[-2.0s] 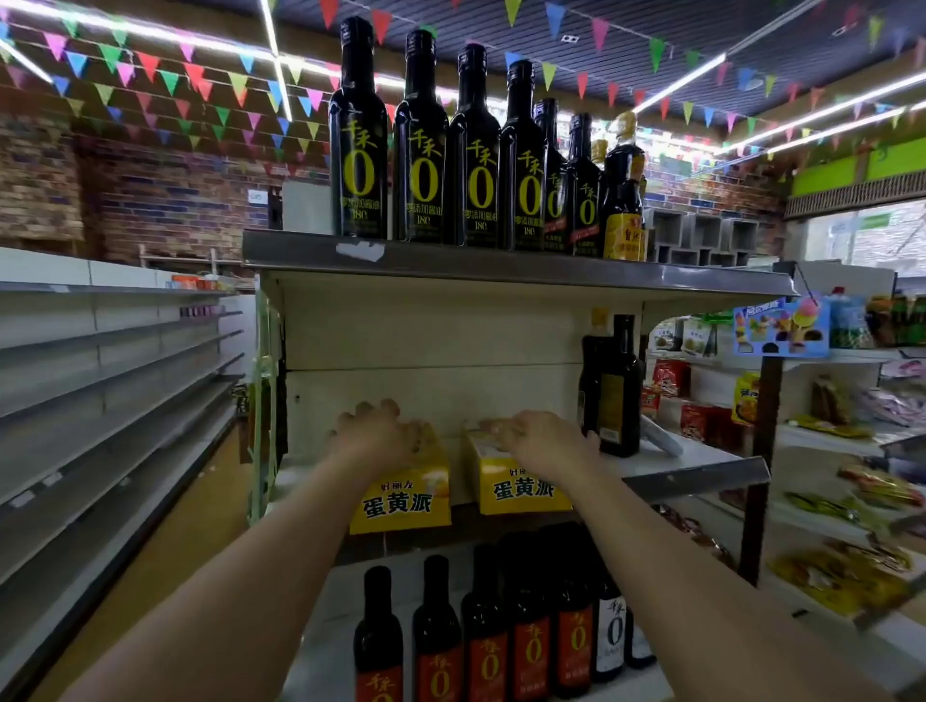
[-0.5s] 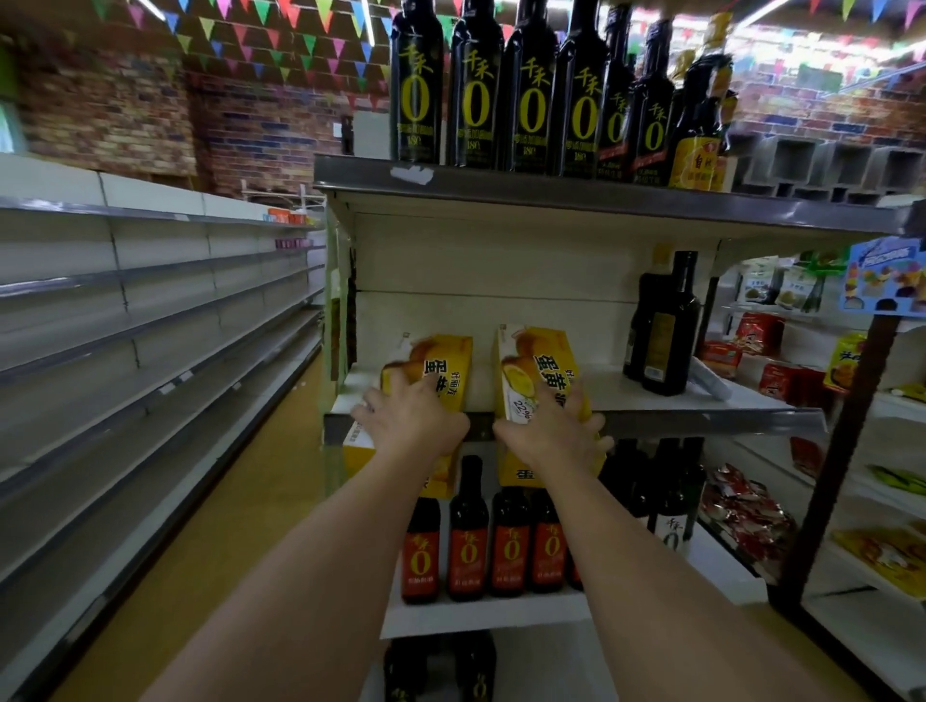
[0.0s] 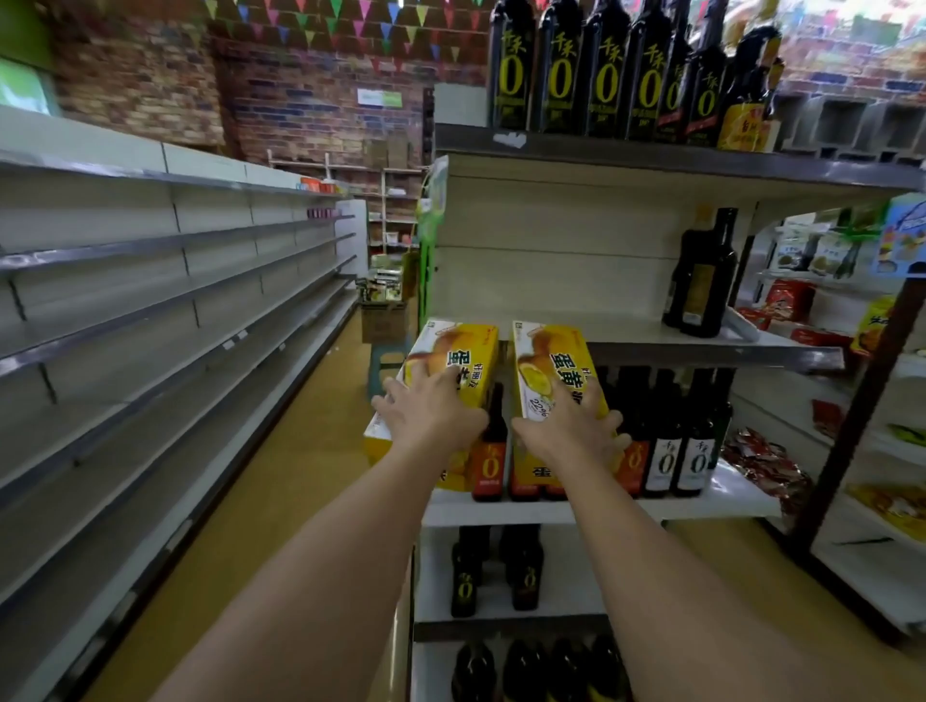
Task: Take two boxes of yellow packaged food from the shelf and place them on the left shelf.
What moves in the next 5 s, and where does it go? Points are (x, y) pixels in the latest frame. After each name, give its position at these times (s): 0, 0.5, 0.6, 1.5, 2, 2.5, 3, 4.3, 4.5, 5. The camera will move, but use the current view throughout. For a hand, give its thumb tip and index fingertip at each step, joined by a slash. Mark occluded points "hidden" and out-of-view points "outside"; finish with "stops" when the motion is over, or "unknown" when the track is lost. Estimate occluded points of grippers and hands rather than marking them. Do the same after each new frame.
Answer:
yellow egg-yolk pie box: (437, 398) (154, 581) (123, 601) (197, 450) (205, 397) (215, 360) (255, 322) (220, 273) (217, 265) (198, 267)
yellow egg-yolk pie box: (557, 401) (365, 517) (341, 532) (297, 447) (290, 402) (285, 369) (309, 331) (255, 282) (244, 274) (220, 274)
left hand: (476, 412)/(458, 366) (231, 569)/(189, 519) (203, 592)/(161, 545) (235, 457)/(209, 446) (234, 407)/(216, 399) (239, 371)/(221, 364) (273, 331)/(256, 326) (234, 281)/(217, 274) (227, 273)/(211, 266) (202, 274)/(183, 269)
right hand: (512, 420)/(555, 376) (310, 555)/(354, 493) (279, 566)/(328, 508) (268, 451)/(290, 430) (262, 400)/(284, 386) (260, 364)/(280, 355) (293, 326)/(306, 319) (246, 278)/(254, 273) (238, 270)/(244, 265) (220, 271)/(219, 265)

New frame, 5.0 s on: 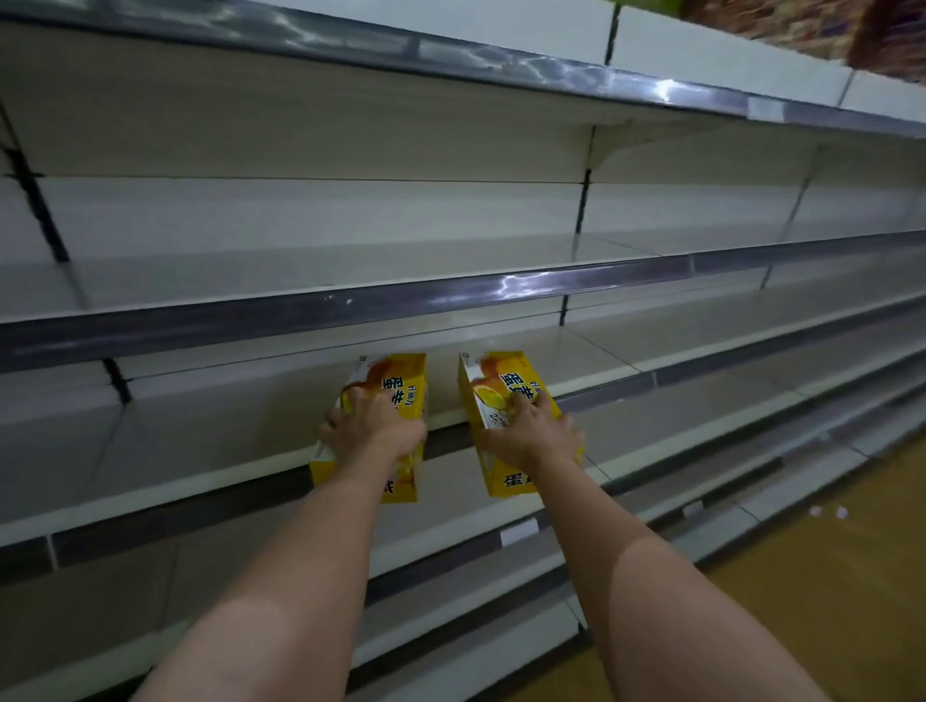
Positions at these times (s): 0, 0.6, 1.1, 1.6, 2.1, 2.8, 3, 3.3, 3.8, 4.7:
yellow egg-yolk pie box: (376, 423) (307, 397) (312, 407) (282, 406) (217, 401) (155, 387) (148, 383) (160, 381) stops
yellow egg-yolk pie box: (512, 418) (453, 398) (458, 397) (458, 397) (458, 397) (458, 397) (458, 397) (458, 397) (456, 397) (289, 387)
left hand: (420, 429)/(389, 392) (361, 417)/(333, 389) (306, 406)/(283, 429) (287, 428)/(303, 432) (150, 456)/(112, 435) (167, 393)/(130, 391) (168, 392)/(139, 389) (152, 418)/(131, 398) (366, 396)/(360, 398) (293, 401)/(288, 397)
right hand: (480, 433)/(513, 397) (419, 404)/(439, 379) (328, 411)/(355, 453) (303, 391)/(354, 384) (313, 401)/(334, 375) (253, 387)/(279, 378) (236, 376)/(266, 372) (256, 382)/(292, 362) (434, 367)/(463, 352) (340, 387)/(352, 392)

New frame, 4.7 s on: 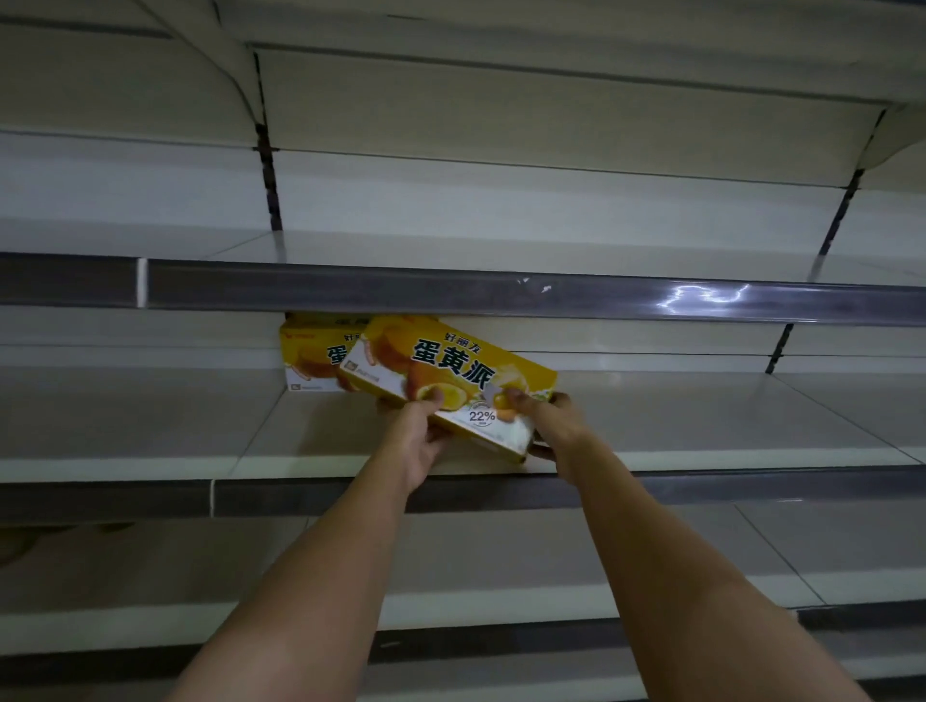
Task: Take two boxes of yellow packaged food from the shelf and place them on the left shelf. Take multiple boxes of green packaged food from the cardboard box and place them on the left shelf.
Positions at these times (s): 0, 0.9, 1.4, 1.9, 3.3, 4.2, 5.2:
yellow egg-yolk pie box: (449, 382) (359, 372) stops
left hand: (449, 399)/(443, 393) (304, 390)/(267, 373) (310, 378)/(298, 382) (423, 405)/(413, 399) unknown
right hand: (502, 394)/(513, 402) (404, 380)/(439, 369) (409, 398)/(437, 380) (516, 413)/(539, 403) unknown

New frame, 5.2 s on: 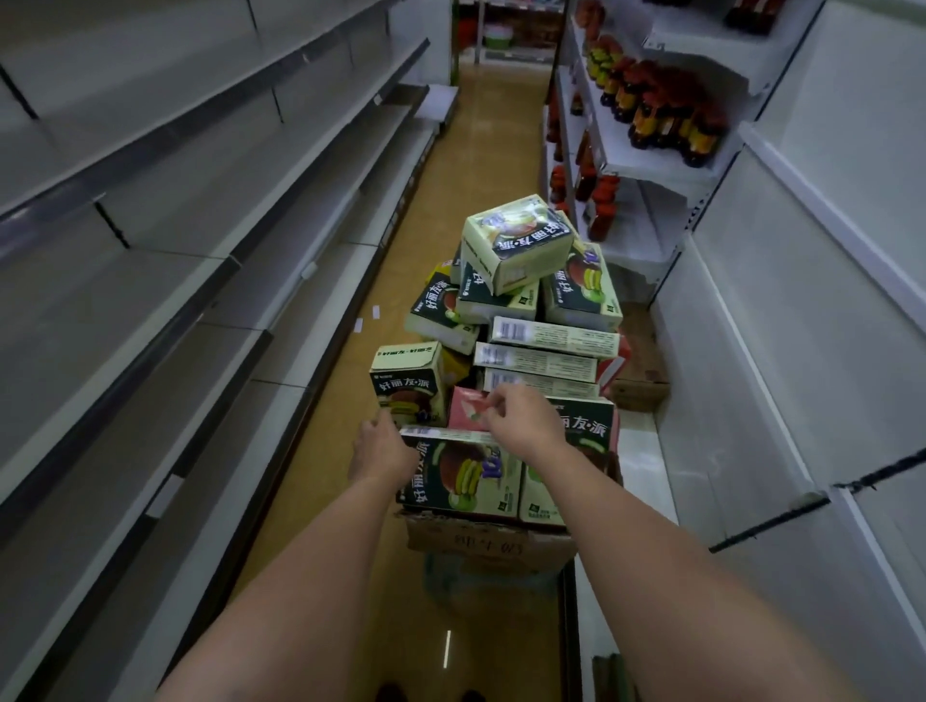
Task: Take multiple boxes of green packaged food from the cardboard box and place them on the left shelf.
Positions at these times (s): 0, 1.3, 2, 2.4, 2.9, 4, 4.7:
green matcha pie box: (460, 473) (446, 421) (197, 483) outside hidden hidden hidden
left hand: (413, 453)/(389, 412) (410, 385)/(391, 398) (120, 514)/(158, 493) outside unknown
right hand: (487, 403)/(487, 406) (467, 387)/(469, 393) (232, 441)/(238, 456) outside outside unknown

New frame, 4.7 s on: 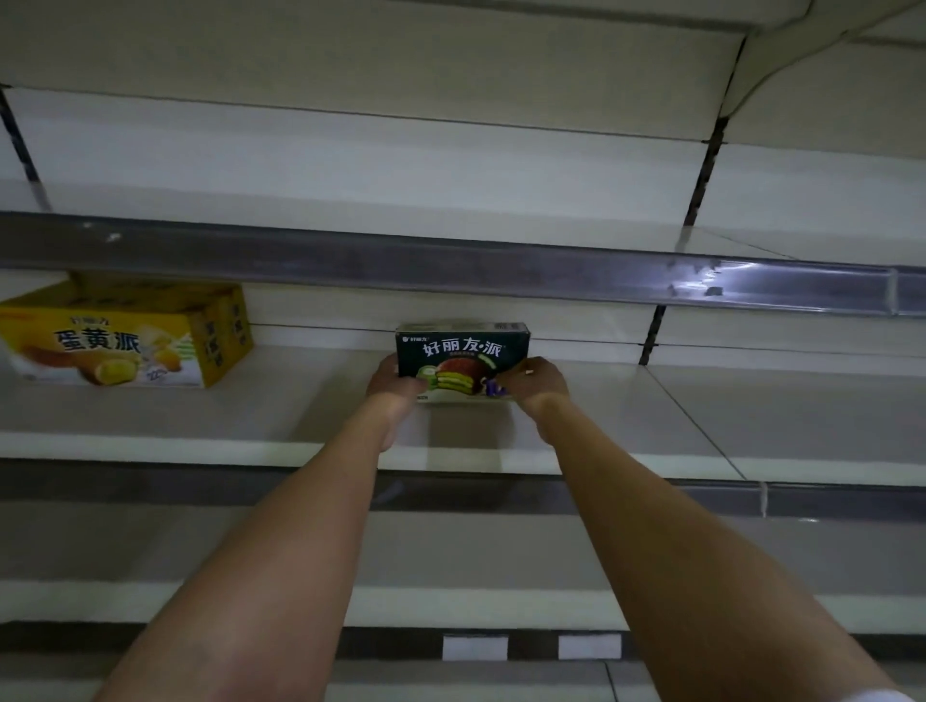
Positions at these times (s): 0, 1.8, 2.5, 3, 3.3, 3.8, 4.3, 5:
green matcha pie box: (462, 362) hidden (497, 335) stops
left hand: (423, 381)/(411, 354) (450, 373)/(436, 366) (595, 484)/(590, 461) outside/(866, 690) outside unknown
right hand: (503, 378)/(512, 375) (533, 369)/(554, 365) (748, 524)/(767, 503) outside unknown

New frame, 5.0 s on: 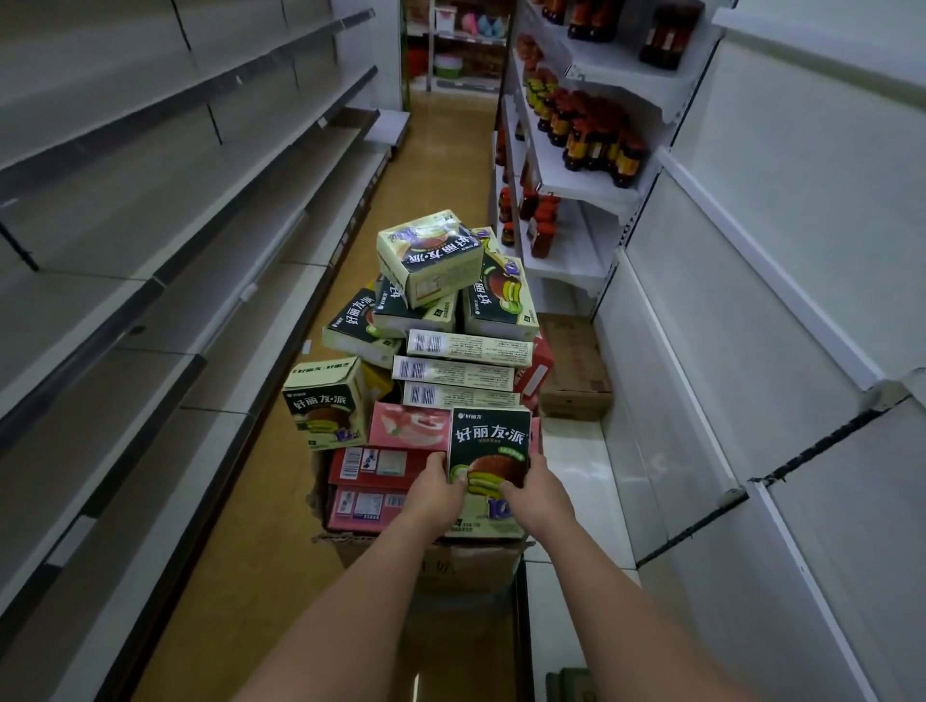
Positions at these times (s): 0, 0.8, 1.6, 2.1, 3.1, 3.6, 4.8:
green matcha pie box: (488, 470) (429, 468) outside hidden hidden hidden hidden
left hand: (463, 473)/(454, 461) (423, 486)/(412, 442) outside unknown
right hand: (501, 478)/(521, 451) (394, 457)/(388, 473) outside outside unknown

